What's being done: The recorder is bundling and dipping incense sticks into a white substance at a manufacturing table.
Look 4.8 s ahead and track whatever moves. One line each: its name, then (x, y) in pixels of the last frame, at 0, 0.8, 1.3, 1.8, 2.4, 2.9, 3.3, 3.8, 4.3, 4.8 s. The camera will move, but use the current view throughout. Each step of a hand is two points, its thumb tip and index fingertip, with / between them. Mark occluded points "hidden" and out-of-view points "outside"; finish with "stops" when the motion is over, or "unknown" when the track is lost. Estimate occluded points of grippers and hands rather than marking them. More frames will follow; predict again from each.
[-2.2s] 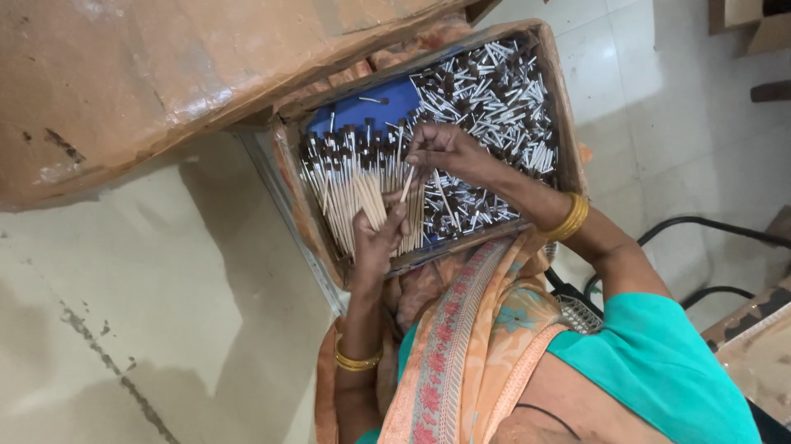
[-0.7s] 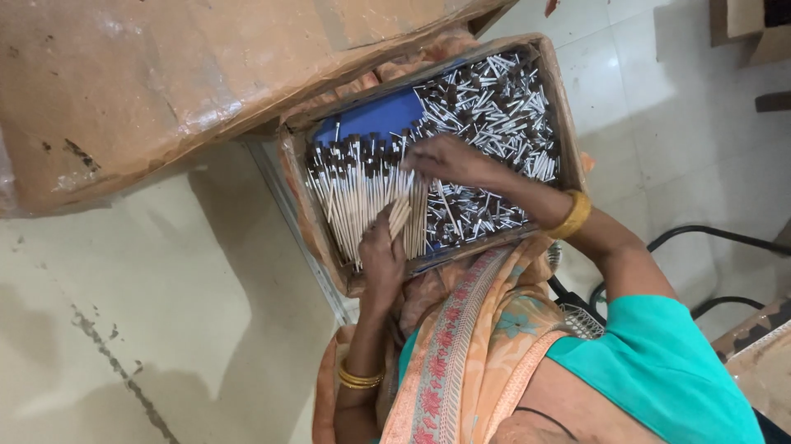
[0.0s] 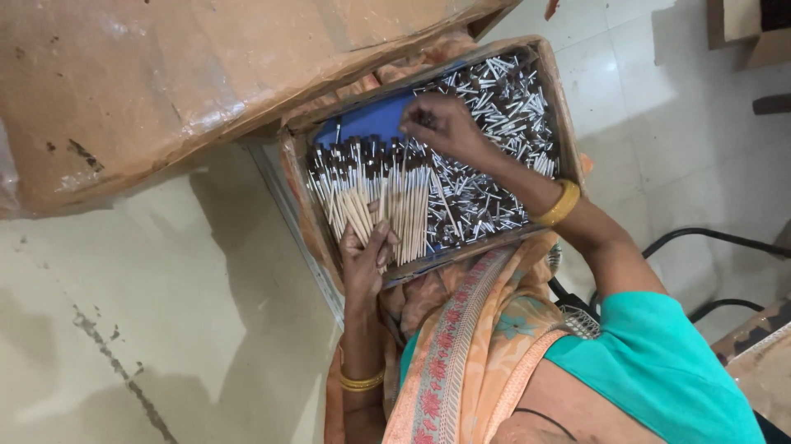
bunch of wooden brush handles: (358, 217) (389, 214) (355, 217) (370, 210) (362, 232) (363, 211) (382, 216) (356, 221) (370, 208) (367, 221)
left hand: (383, 223)/(378, 203) (381, 227)/(377, 214) (377, 223)/(369, 203) (398, 217)/(400, 203) (377, 234)/(381, 222) (387, 222)/(388, 204) (397, 218)/(401, 205) (370, 228)/(375, 217) (398, 216)/(401, 202) (377, 235)/(381, 217)
right hand: (406, 123)/(409, 122) (410, 142)/(426, 153) (408, 106)/(415, 106) (411, 157)/(411, 160) (376, 126)/(368, 125) (399, 148)/(396, 150) (405, 169)/(409, 174) (392, 126)/(396, 115) (412, 159)/(412, 161) (417, 126)/(412, 121)

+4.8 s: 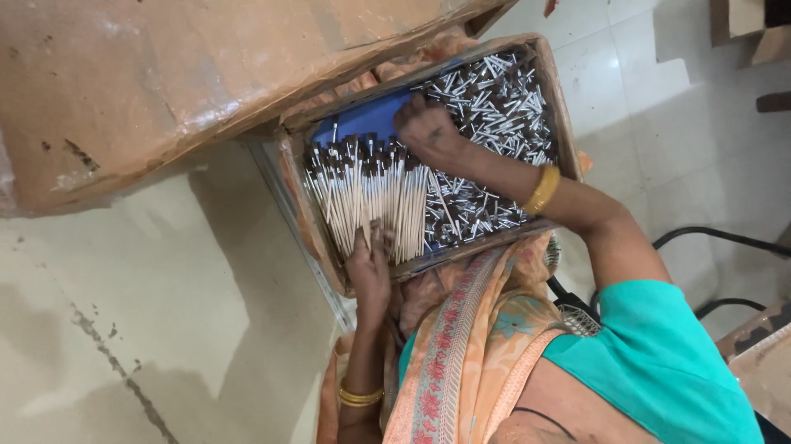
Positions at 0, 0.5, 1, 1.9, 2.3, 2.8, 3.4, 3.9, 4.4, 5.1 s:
bunch of wooden brush handles: (365, 224) (361, 211) (378, 218) (356, 224) (364, 213) (379, 213) (348, 226) (364, 217) (382, 207) (373, 219)
left hand: (375, 238)/(379, 220) (383, 219)/(390, 204) (396, 217)/(398, 206) (372, 233)/(377, 223) (382, 221)/(382, 204) (395, 214)/(397, 204) (353, 235)/(352, 228) (376, 241)/(376, 227) (392, 219)/(398, 198) (395, 222)/(397, 207)
right hand: (413, 128)/(408, 123) (401, 144)/(400, 148) (409, 164)/(407, 166) (410, 110)/(412, 105) (399, 147)/(398, 148) (402, 172)/(403, 177) (426, 119)/(416, 110) (413, 124)/(401, 115) (418, 149)/(416, 149) (406, 172)/(410, 171)

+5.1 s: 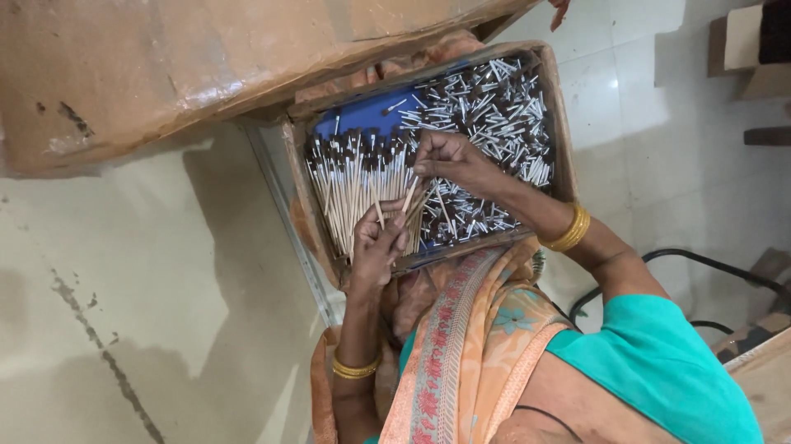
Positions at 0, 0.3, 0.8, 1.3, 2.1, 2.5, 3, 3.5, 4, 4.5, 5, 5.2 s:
large bundle of paintbrushes: (361, 187) (361, 187) (361, 187) (361, 187) (361, 187) (381, 176) (378, 182) (381, 218) (231, 33) outside outside outside
left hand: (401, 217)/(404, 203) (380, 220)/(383, 203) (371, 224)/(376, 213) (382, 212)/(389, 195) (374, 214)/(355, 189) (393, 190)/(328, 157) (392, 199)/(383, 187) (396, 222)/(386, 206) (345, 56)/(326, 16) outside outside outside
right hand: (418, 168)/(421, 167) (407, 153)/(402, 157) (410, 125)/(412, 121) (409, 133)/(405, 136) (431, 207)/(421, 193) (393, 194)/(395, 181) (383, 194)/(390, 182) (396, 208)/(380, 196) outside/(362, 15) outside outside outside

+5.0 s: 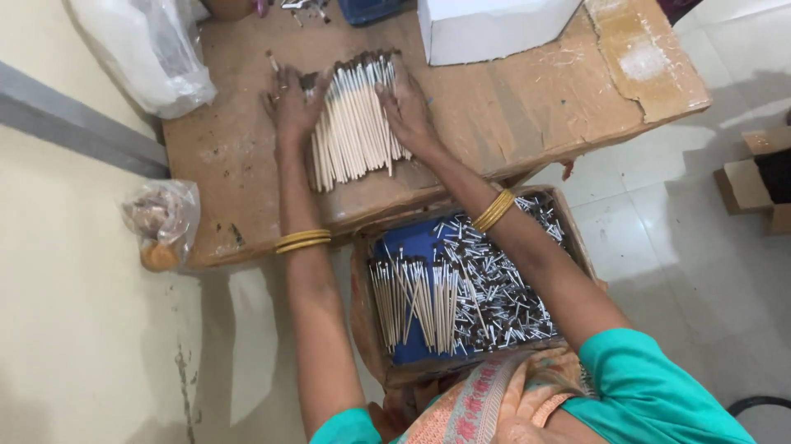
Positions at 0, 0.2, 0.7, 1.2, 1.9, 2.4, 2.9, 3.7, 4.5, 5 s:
large bundle of paintbrushes: (352, 123) (359, 127) (337, 107) stops
small bundle of paintbrushes: (414, 302) (414, 302) (414, 302) (408, 259) (406, 253) (425, 254) (437, 271) (432, 284) (409, 253) (404, 85)
single paintbrush: (475, 302) (475, 302) (475, 302) (469, 287) (462, 266) (442, 271) hidden hidden hidden hidden
left hand: (329, 76)/(286, 65) (313, 66)/(278, 62) (287, 158)/(262, 140) (442, 270)/(379, 250) (420, 284)/(380, 251) (429, 278)/(423, 259) (453, 286)/(455, 279) (433, 289)/(432, 279) (409, 267)/(410, 250) (263, 144)/(226, 132)
right hand: (380, 82)/(392, 52) (396, 84)/(408, 58) (431, 126)/(424, 121) (448, 247)/(436, 244) (457, 255)/(459, 251) (447, 264)/(450, 268) (429, 204)/(418, 202) (447, 284)/(440, 273) (421, 277)/(413, 249) (394, 114)/(396, 114)

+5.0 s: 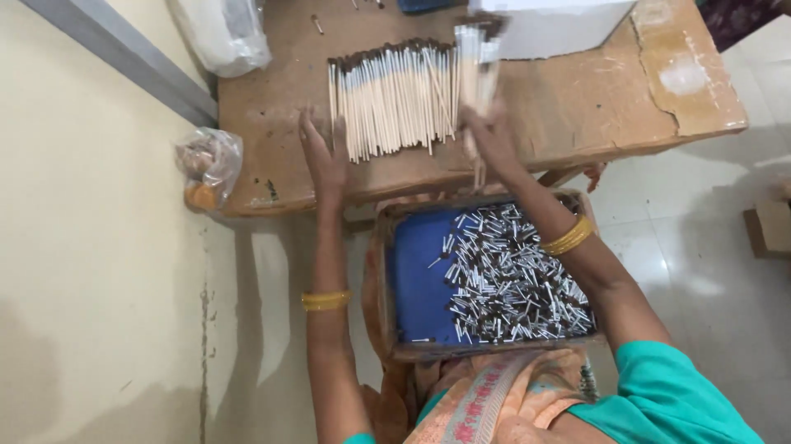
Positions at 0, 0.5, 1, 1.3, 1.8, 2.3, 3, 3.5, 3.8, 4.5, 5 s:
small bundle of paintbrushes: (477, 84) (333, 44) (335, 97) (335, 114) (327, 118) stops
thick bundle of bare wooden handles: hidden hidden hidden hidden hidden hidden hidden hidden hidden (544, 57) (525, 223)
left hand: (340, 119)/(308, 105) (308, 106)/(318, 88) (301, 97)/(311, 82) (299, 95)/(304, 83) (292, 103)/(315, 87) (281, 117)/(301, 111) (286, 98)/(297, 98) (291, 104)/(301, 102) (324, 101)/(310, 92) (558, 95)/(519, 37) (542, 250)/(542, 234)
right hand: (463, 110)/(462, 112) (320, 74)/(329, 42) (328, 110)/(345, 71) (347, 90)/(356, 49) (351, 157)/(342, 149) outside outside unknown

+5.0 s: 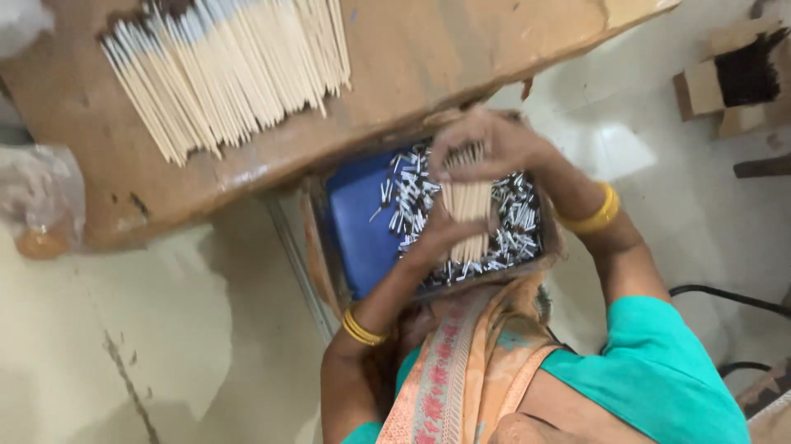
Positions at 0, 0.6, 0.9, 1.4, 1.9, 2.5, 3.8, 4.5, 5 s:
thick bundle of bare wooden handles: (467, 203) (349, 250) (363, 236) (393, 233) (390, 233) (387, 232) (388, 232) (389, 232) (401, 234)
few bare wooden handles: hidden hidden hidden hidden (418, 210) (432, 270) (431, 267) (446, 274) (446, 220)
left hand: (491, 226)/(488, 204) (375, 257)/(360, 229) (384, 238)/(377, 224) (414, 244)/(406, 225) (414, 238)/(406, 222) (408, 238)/(398, 221) (407, 240)/(401, 225) (411, 239)/(403, 220) (421, 242)/(412, 221)
right hand: (445, 182)/(438, 178) (389, 297)/(376, 291) (440, 252)/(430, 246) (413, 231)/(409, 214) (418, 224)/(417, 226) (434, 251)/(410, 247) (430, 248)/(420, 245) (432, 251)/(415, 249) (426, 231)/(426, 218)

